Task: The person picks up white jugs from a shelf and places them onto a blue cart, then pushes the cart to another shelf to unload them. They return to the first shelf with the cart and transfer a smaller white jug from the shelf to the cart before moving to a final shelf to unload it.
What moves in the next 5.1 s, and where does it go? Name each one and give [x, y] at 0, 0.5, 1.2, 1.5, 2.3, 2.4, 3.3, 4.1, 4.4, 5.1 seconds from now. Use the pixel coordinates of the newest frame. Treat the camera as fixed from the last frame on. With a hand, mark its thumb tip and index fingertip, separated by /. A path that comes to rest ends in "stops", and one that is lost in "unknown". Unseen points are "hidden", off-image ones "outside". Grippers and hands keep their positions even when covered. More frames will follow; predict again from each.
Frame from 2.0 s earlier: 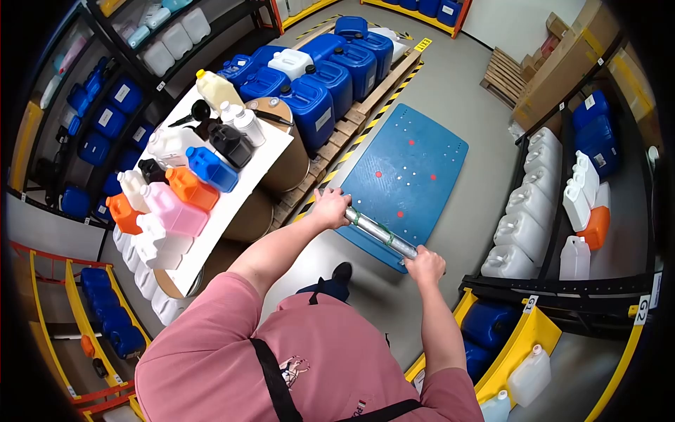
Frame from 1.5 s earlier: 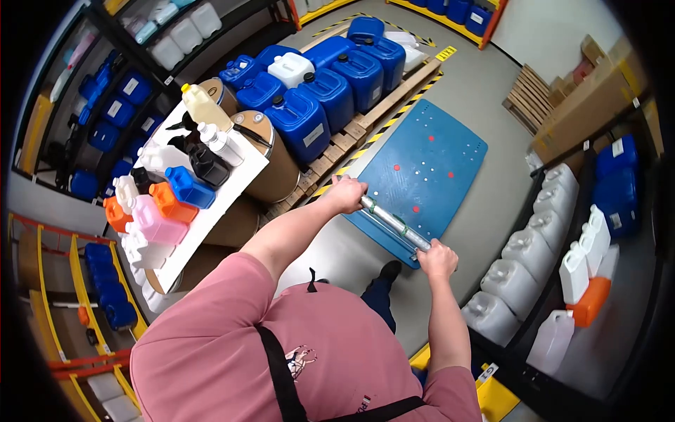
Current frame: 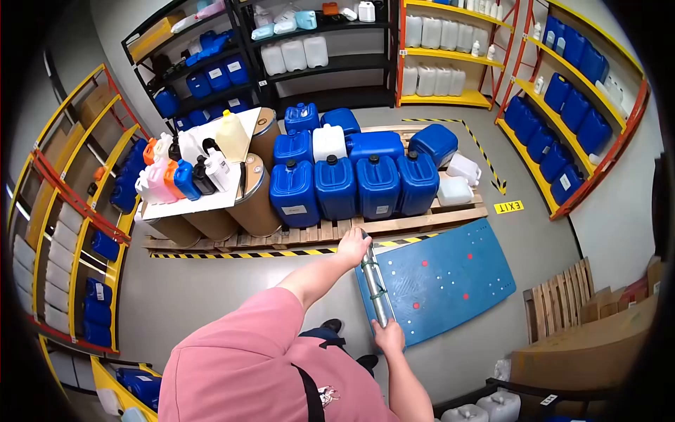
blue platform cart: [443, 281] [455, 253] [489, 234] [510, 240] [560, 234] [562, 229] [564, 181] [577, 174] [574, 174] [573, 170]
left hand: [364, 245]/[364, 240] [397, 232]/[397, 228] [443, 247]/[450, 247] [474, 259]/[480, 258] [539, 262]/[536, 255] [541, 253]/[537, 247] [560, 205]/[558, 201] [570, 194]/[569, 191] [584, 207]/[582, 204] [595, 201]/[591, 201]
right hand: [373, 321]/[385, 327] [408, 305]/[419, 311] [477, 313]/[483, 311] [510, 316]/[514, 313] [562, 288]/[565, 284] [564, 280]/[567, 276] [584, 225]/[583, 226] [591, 209]/[589, 208] [599, 213]/[597, 213] [605, 203]/[604, 198]

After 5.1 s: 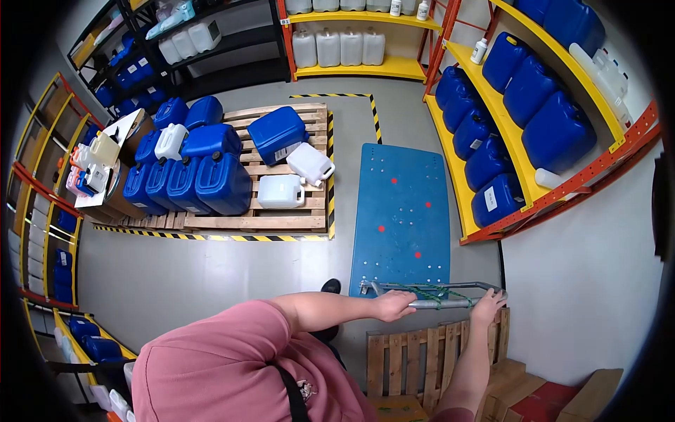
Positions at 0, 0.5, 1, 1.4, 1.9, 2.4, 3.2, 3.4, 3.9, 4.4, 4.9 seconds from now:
blue platform cart: [405, 217] [419, 161] [432, 119] [432, 93] [416, 61] [415, 46] [405, 48] [421, 135] stops
left hand: [414, 310]/[409, 304] [436, 247]/[430, 242] [430, 168]/[421, 165] [432, 121]/[415, 126] [418, 82]/[403, 88] [421, 64]/[409, 70] [348, 78]/[344, 87] [330, 84]/[326, 91] [296, 70]/[295, 77] [297, 63]/[297, 69] [294, 29]/[294, 34]
right hand: [486, 305]/[491, 292] [496, 242]/[502, 234] [483, 177]/[484, 174] [472, 138]/[474, 137] [454, 99]/[457, 98] [455, 79]/[457, 78] [453, 68]/[456, 66] [437, 57]/[439, 56] [408, 43]/[410, 43] [376, 27]/[378, 28] [346, 8]/[346, 10]

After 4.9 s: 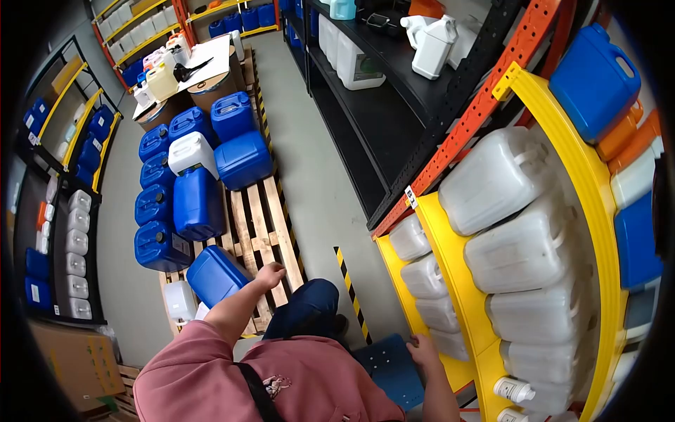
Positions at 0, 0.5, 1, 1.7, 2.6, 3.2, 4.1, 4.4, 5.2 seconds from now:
white jug with screw cap: [433, 49] [433, 49] [433, 49] [433, 49] [437, 42] [421, 37] [415, 36] [393, 31] [384, 36]
left hand: [285, 271]/[282, 271] [271, 233]/[267, 239] [330, 100]/[331, 102] [340, 33]/[344, 34] [351, 31]/[355, 32] [362, 24]/[367, 24] [352, 30]/[357, 30] [357, 18]/[370, 9] [364, 8]/[386, 10]
right hand: [406, 344]/[412, 337] [386, 192]/[388, 184] [393, 44]/[399, 38] [428, 4]/outside [437, 7]/[446, 14] [423, 2]/[427, 6] [418, 6]/[420, 3] outside outside

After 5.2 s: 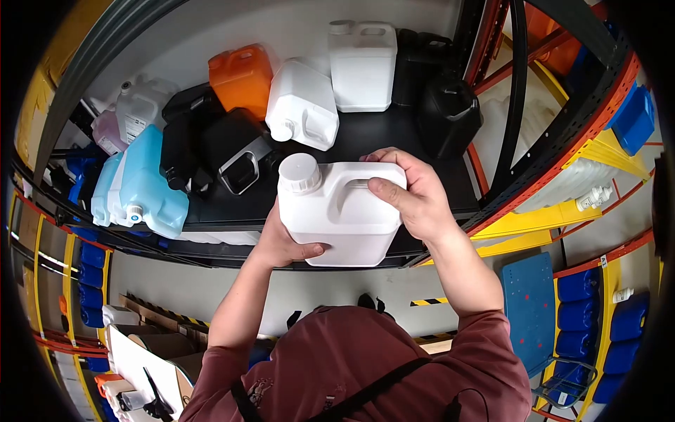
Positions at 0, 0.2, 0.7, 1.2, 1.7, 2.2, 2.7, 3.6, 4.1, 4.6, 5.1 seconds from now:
white jug with screw cap: [340, 211] [338, 201] [348, 178] [398, 208] [499, 284] [548, 302] [572, 293] [551, 344] [541, 353] [537, 357] [537, 357]
left hand: [326, 250]/[309, 185] [323, 234]/[291, 179] [343, 216]/[304, 166] [359, 229]/[356, 187] [492, 274]/[489, 262] [557, 276]/[547, 282] [584, 274]/[574, 281] [565, 318]/[560, 317] [558, 316]/[554, 313] [566, 307]/[561, 305] [545, 260]/[538, 258]
right hand: [366, 186]/[367, 176] [363, 187]/[371, 177] [380, 166]/[380, 155] [450, 212]/[449, 214] [535, 311]/[536, 308] [569, 320]/[566, 316] [589, 297]/[586, 296] [557, 346]/[555, 346] [547, 354]/[545, 354] [546, 356]/[546, 360] [544, 340]/[543, 340]

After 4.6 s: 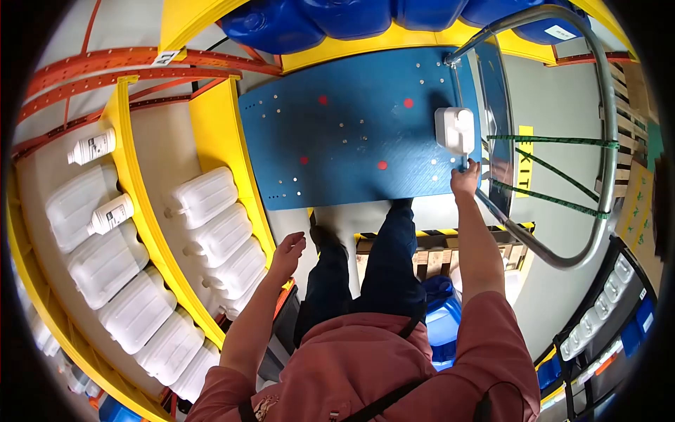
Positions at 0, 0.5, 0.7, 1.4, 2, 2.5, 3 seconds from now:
left hand: [302, 241]/[302, 234] [237, 311]/[240, 305] [245, 337]/[249, 333] [282, 353]/[287, 349] [275, 363]/[281, 360] [266, 357]/[270, 355] [253, 356]/[256, 353]
right hand: [454, 171]/[469, 160] [366, 289]/[369, 279] [312, 313]/[314, 301] [263, 311]/[263, 304] [215, 371]/[214, 369] [205, 377]/[205, 377] [185, 374]/[180, 374]

